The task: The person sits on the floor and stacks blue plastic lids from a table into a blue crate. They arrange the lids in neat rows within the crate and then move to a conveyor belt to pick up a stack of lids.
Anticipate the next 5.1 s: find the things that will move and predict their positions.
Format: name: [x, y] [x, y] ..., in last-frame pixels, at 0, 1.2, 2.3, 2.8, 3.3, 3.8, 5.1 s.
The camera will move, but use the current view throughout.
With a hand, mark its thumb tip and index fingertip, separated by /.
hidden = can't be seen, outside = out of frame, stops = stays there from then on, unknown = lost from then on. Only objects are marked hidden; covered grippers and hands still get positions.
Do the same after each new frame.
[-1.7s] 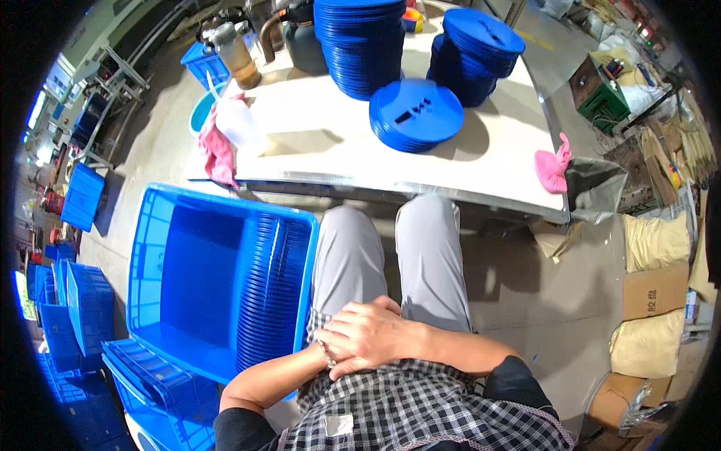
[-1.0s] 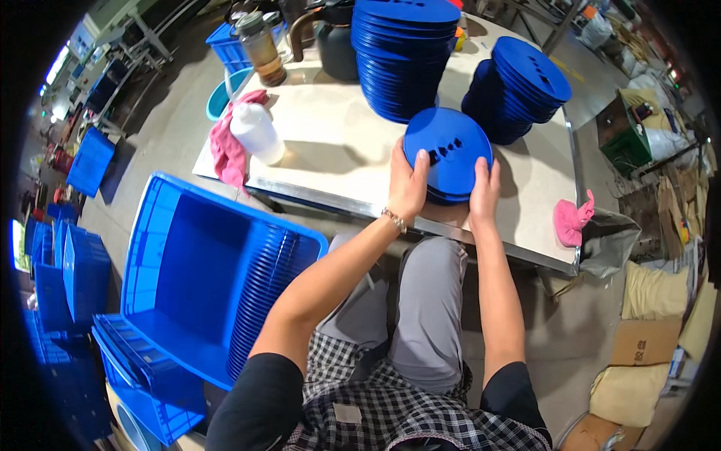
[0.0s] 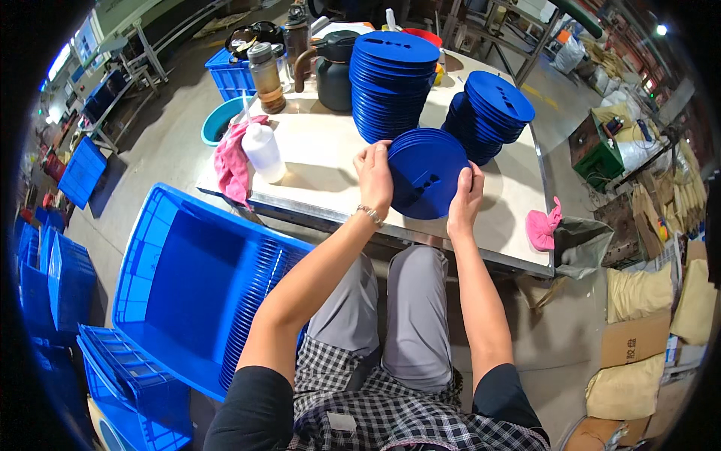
stack of blue plastic lids: [427, 174] [208, 242] [234, 246] stops
left hand: [376, 146]/[387, 144] [177, 249]/[192, 234] [204, 226]/[215, 226] [224, 237]/[221, 226] [222, 235]/[223, 229] [219, 223]/[223, 231] [544, 423]/[543, 420]
right hand: [467, 169]/[464, 164] [218, 262]/[226, 215] [353, 224]/[349, 223] [341, 237]/[341, 235] [334, 246]/[335, 239] [326, 257]/[328, 248] [270, 379]/[297, 380]

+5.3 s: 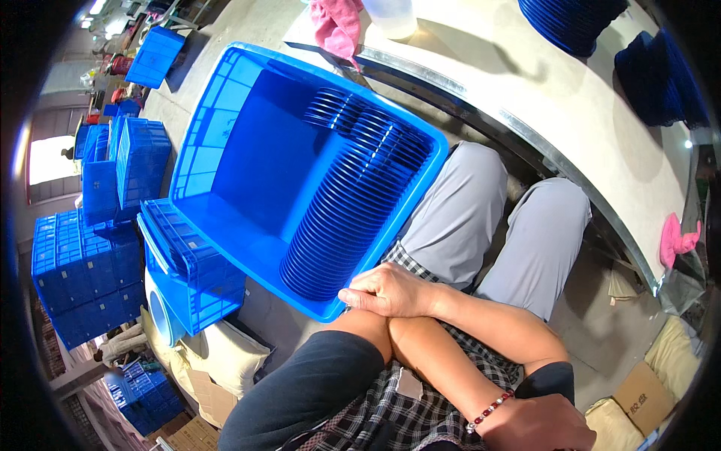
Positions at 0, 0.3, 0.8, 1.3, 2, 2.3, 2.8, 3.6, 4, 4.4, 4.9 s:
left hand: outside outside outside/[571, 448] [567, 447]/[570, 446] [392, 200]/[395, 194] [321, 137]/[320, 126] [308, 123]/[312, 116] [285, 121]/[282, 113] [293, 122]/[287, 107] [311, 90]/[323, 90] [307, 90]/[317, 89]
right hand: [343, 300]/[364, 299] [347, 306]/[362, 300] [344, 312]/[359, 303] [339, 316]/[349, 302] [446, 163]/[449, 184] [492, 136]/[486, 162] [478, 139]/[474, 163] [465, 147]/[461, 170] stops

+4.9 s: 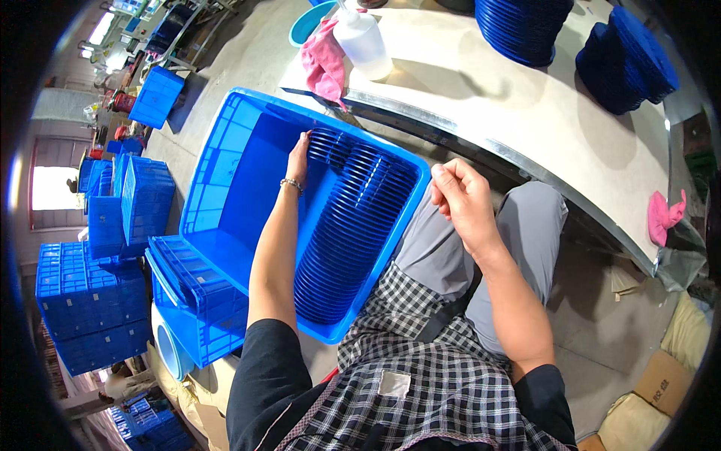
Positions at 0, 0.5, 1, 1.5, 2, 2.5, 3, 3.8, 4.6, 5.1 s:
stack of blue plastic lids: [639, 56] [639, 56] [626, 46] [636, 68] [264, 189] [270, 177] [294, 185] [313, 186] stops
left hand: [302, 134]/[311, 132] [508, 128]/[514, 98] outside/[587, 10] outside [240, 188]/[263, 169] [253, 180]/[269, 159] [271, 172]/[283, 155] [291, 163]/[305, 156] [299, 171]/[298, 162] [288, 204]/[285, 197]
right hand: [436, 168]/[435, 187] [674, 144]/[663, 132] unknown

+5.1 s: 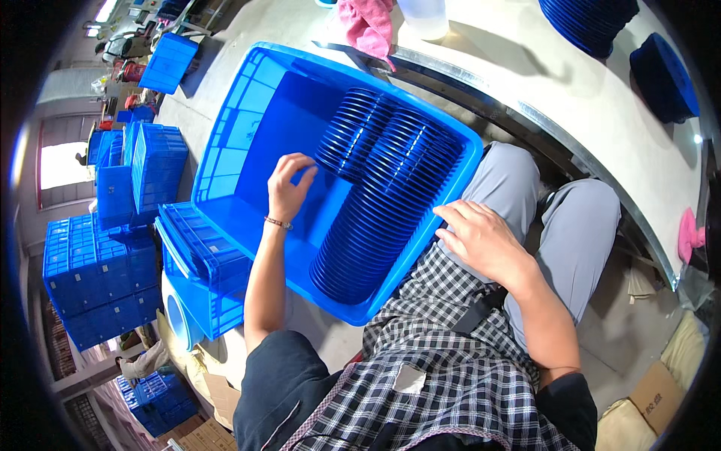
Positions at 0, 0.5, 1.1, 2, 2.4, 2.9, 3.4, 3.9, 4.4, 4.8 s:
round blue plastic lid: [336, 173] [320, 180] [435, 160] [372, 112] [362, 118] hidden hidden hidden hidden hidden
left hand: [315, 169]/[313, 161] [293, 188]/[298, 184] [344, 150]/[347, 138] [352, 136]/[352, 133] [351, 138]/[349, 130] [317, 117]/[309, 105] [316, 112]/[324, 114] [319, 126]/[338, 125] [301, 144]/[307, 139] [341, 169]/[344, 163]
right hand: [441, 235]/[441, 213] [426, 238]/[423, 217] [485, 197]/[484, 184] [429, 127]/[422, 111] [403, 129]/[400, 117] [441, 109]/[438, 93] [475, 128]/[472, 120] [472, 133]/[467, 125] [470, 139]/[467, 131] [469, 142]/[465, 132]

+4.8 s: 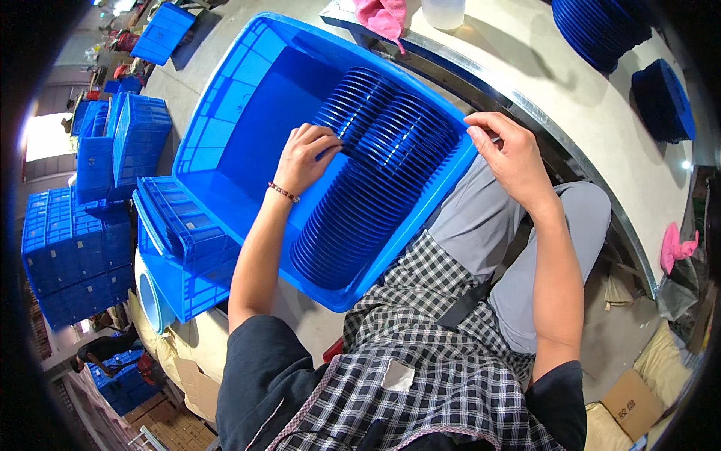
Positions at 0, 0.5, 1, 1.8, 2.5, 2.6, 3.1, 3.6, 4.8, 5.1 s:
stack of blue plastic lids: [662, 101] [662, 101] [662, 101] [662, 101] [662, 101] [664, 104] [656, 128] [507, 113] [288, 155] [308, 171]
round blue plastic lid: [336, 144] [332, 142] [323, 136] hidden hidden hidden hidden hidden hidden hidden
left hand: [335, 147]/[338, 142] [315, 139]/[324, 136] [279, 126]/[293, 120] [311, 110]/[321, 109] [638, 43]/[624, 60] [652, 47]/[626, 58] [641, 55]/[633, 85] [409, 31]/[458, 52] [275, 147]/[291, 133] [280, 137]/[298, 129]
right hand: [474, 131]/[470, 122] [474, 135]/[471, 124] [471, 135]/[469, 126] [502, 141]/[499, 130] unknown

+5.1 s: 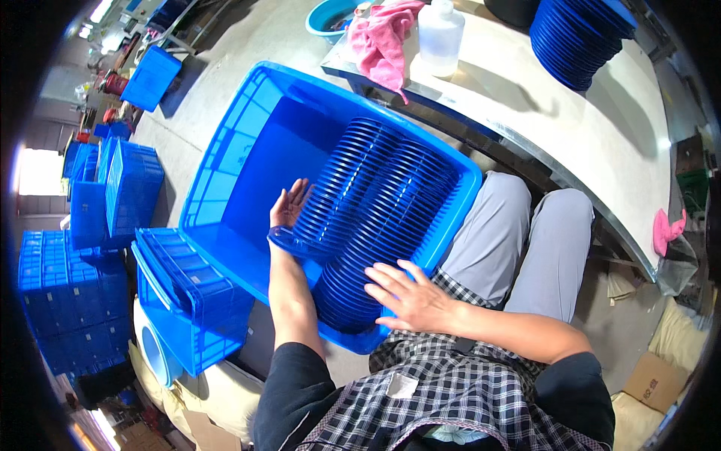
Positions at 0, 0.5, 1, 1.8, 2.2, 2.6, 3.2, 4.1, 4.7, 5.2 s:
round blue plastic lid: hidden hidden [305, 241] [290, 239] [278, 236] [286, 237] hidden hidden hidden hidden
left hand: [283, 189]/[300, 180] [291, 185]/[303, 184] [277, 219]/[285, 222] [254, 225]/[263, 229] [246, 226]/[254, 230] [250, 226]/[258, 228] [265, 205]/[268, 204] [307, 186]/[311, 188] [402, 169]/[383, 139] outside
right hand: [381, 321]/[372, 284] [416, 299]/[414, 277] [421, 305]/[417, 286] [422, 310]/[418, 294] [422, 311]/[417, 295] [419, 311]/[420, 299] [420, 311]/[417, 297] [424, 310]/[418, 295] [440, 297]/[435, 279] unknown

